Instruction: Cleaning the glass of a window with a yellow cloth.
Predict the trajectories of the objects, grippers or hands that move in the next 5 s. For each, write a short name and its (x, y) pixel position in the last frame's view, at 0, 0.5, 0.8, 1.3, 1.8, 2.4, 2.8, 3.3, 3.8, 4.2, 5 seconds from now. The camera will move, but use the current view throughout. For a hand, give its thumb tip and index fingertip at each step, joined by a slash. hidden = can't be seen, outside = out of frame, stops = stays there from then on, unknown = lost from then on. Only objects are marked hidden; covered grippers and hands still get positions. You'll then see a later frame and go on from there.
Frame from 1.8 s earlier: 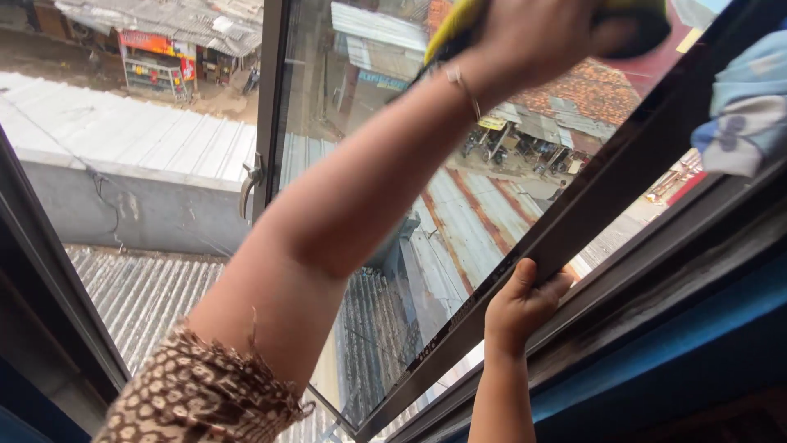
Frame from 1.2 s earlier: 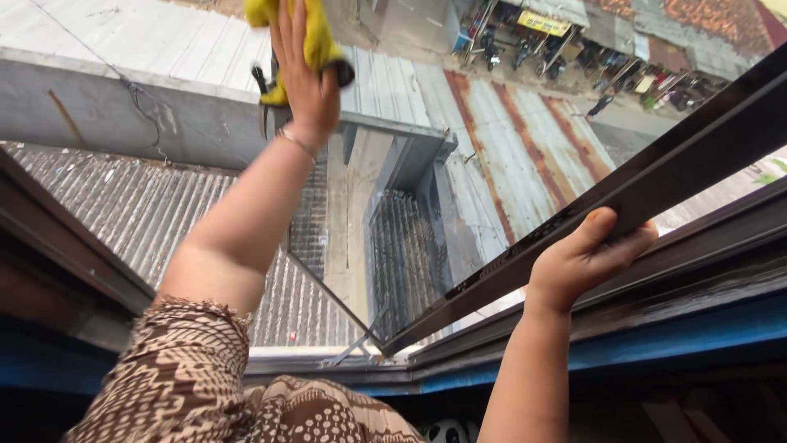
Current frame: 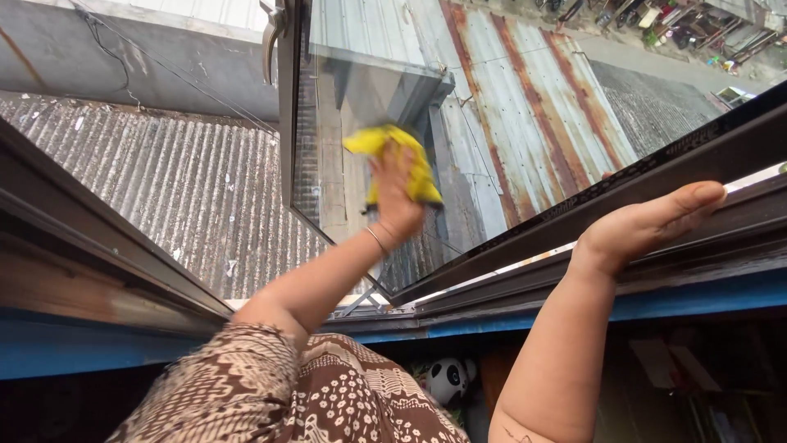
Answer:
yellow cloth with black trim: (393, 162) (353, 78) (332, 107) (429, 194) (354, 155) (315, 58) (325, 170) (421, 215) (372, 165) (464, 139) (470, 231)
left hand: (427, 183)/(410, 145) (385, 93)/(357, 46) (356, 125)/(323, 85) (465, 224)/(453, 187) (366, 165)/(347, 142) (344, 64)/(321, 39) (338, 167)/(317, 156) (447, 235)/(439, 207) (390, 171)/(370, 144) (505, 183)/(512, 140) (485, 274)/(504, 242)
right hand: (707, 193)/(730, 187) (702, 203)/(704, 163) (710, 211)/(699, 166) (721, 204)/(759, 191) (708, 204)/(702, 176) (692, 213)/(671, 177) (726, 211)/(701, 180) (702, 215)/(734, 199) (708, 216)/(743, 202) (710, 217)/(741, 202) (707, 208)/(737, 188)

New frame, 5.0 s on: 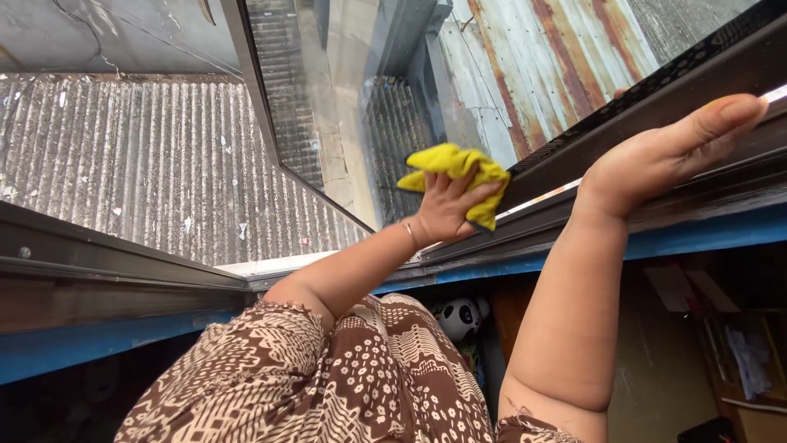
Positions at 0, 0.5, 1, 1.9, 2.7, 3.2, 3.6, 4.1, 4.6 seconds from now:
yellow cloth with black trim: (461, 177) (280, 30) (409, 182) (350, 115) (311, 128) (449, 109) (334, 123) (411, 135) (342, 171)
left hand: (480, 222)/(498, 185) (315, 42)/(274, 1) (433, 207)/(414, 166) (368, 119)/(339, 94) (317, 122)/(304, 117) (482, 163)/(498, 120) (357, 134)/(323, 105) (448, 174)/(446, 134) (349, 166)/(325, 158)
right hand: (731, 122)/(771, 93) (736, 126)/(772, 100) (735, 98)/(775, 65) (767, 104)/(713, 73) (723, 105)/(683, 72) (752, 110)/(711, 73) (658, 152)/(704, 137) (505, 208)/(510, 181) (494, 204)/(512, 173)

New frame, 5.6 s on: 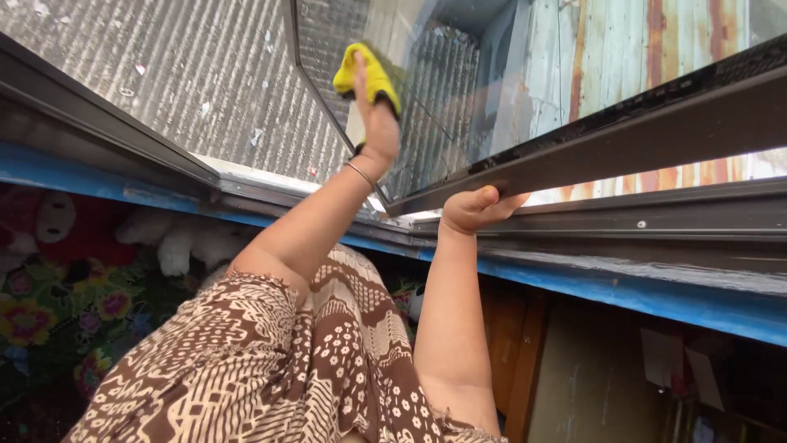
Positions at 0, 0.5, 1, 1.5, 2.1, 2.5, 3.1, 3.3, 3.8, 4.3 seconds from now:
yellow cloth with black trim: (366, 79) (414, 58) outside (310, 37) outside (399, 151) (542, 21) (514, 64) (489, 131) (478, 133)
left hand: (383, 85)/(359, 52) (448, 97)/(442, 47) outside (316, 28)/(323, 30) (477, 24)/outside (401, 192)/(427, 180) (539, 117)/(617, 79) (515, 145)/(563, 122) (466, 185)/(519, 168) (475, 183)/(511, 176)
right hand: (495, 195)/(536, 169) (505, 194)/(544, 174) (503, 192)/(553, 182) (495, 194)/(544, 176) (495, 185)/(540, 172) (493, 185)/(545, 168) (472, 176)/(517, 146) (491, 184)/(517, 149) (491, 160)/(512, 140) (489, 158)/(487, 134)

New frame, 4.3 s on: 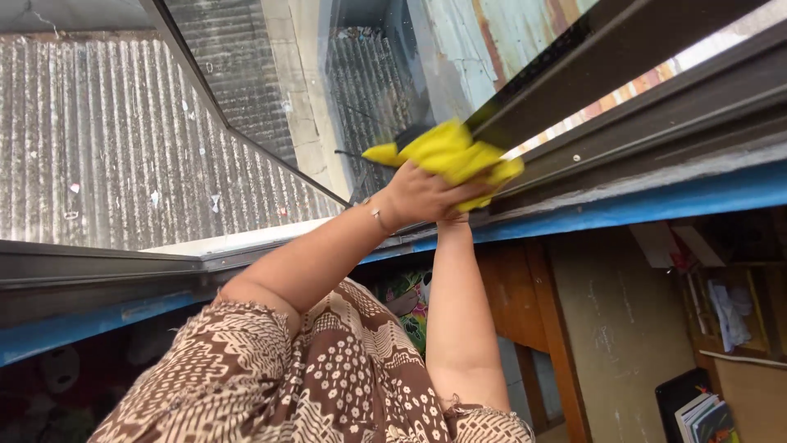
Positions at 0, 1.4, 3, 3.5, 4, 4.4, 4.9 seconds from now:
yellow cloth with black trim: (453, 158) (236, 94) (204, 12) (433, 107) (425, 147) (421, 169) (193, 17)
left hand: (466, 195)/(494, 181) (243, 94)/(229, 81) outside (443, 153)/(481, 105) unknown
right hand: (462, 164)/(450, 143) (461, 160)/(440, 166) (467, 167)/(455, 161) (440, 164)/(459, 160) (460, 171)/(452, 165) (460, 167)/(459, 162) (469, 170)/(457, 166)

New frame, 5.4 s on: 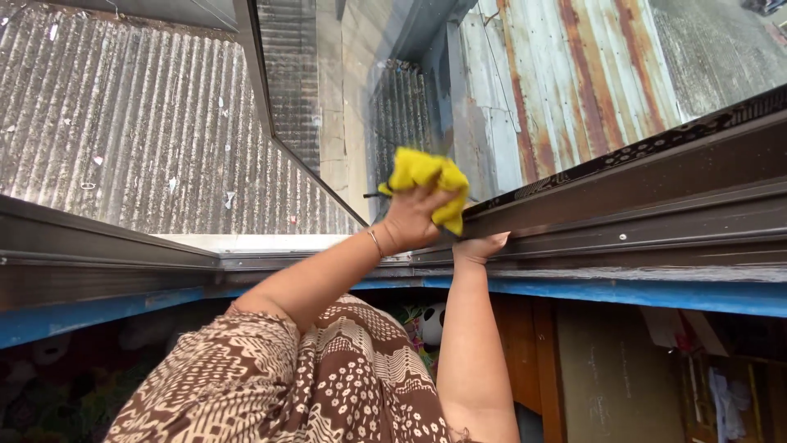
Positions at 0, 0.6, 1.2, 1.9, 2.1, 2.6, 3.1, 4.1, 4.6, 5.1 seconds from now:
yellow cloth with black trim: (427, 182) (280, 86) (347, 159) (312, 102) (278, 106) (420, 204) (326, 89) (388, 203) (403, 164) (300, 109)
left hand: (450, 217)/(458, 181) (303, 101)/(278, 83) (357, 165)/(343, 152) (333, 113)/(306, 87) (283, 92)/(295, 91) (442, 226)/(432, 188) (353, 104)/(320, 70) (402, 209)/(379, 186) (444, 190)/(425, 154) (309, 105)/(311, 93)
right hand: (491, 206)/(492, 201) (515, 211)/(488, 206) (521, 214)/(492, 208) stops

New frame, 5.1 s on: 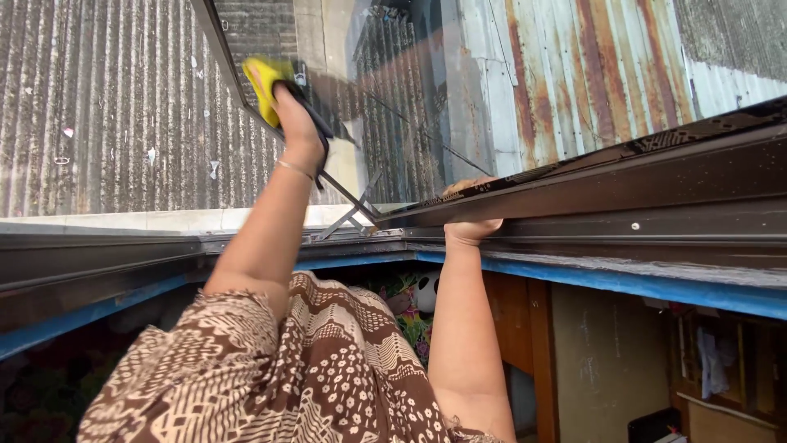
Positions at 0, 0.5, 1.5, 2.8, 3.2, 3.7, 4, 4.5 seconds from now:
yellow cloth with black trim: (271, 89) (403, 181) (393, 181) (245, 84) (363, 187) (355, 149) (336, 146) (404, 187)
left hand: (279, 84)/(281, 70) (420, 217)/(434, 188) (421, 201)/(407, 168) (228, 80)/(253, 65) (333, 153)/(361, 149) (365, 151)/(335, 133) (340, 138)/(337, 127) (431, 215)/(427, 177)
right hand: (507, 192)/(487, 185) (506, 194)/(484, 186) (514, 192)/(493, 180) (529, 178)/(497, 174) (525, 174)/(496, 172) (517, 189)/(493, 180) (513, 192)/(488, 186) (496, 191)/(480, 184)

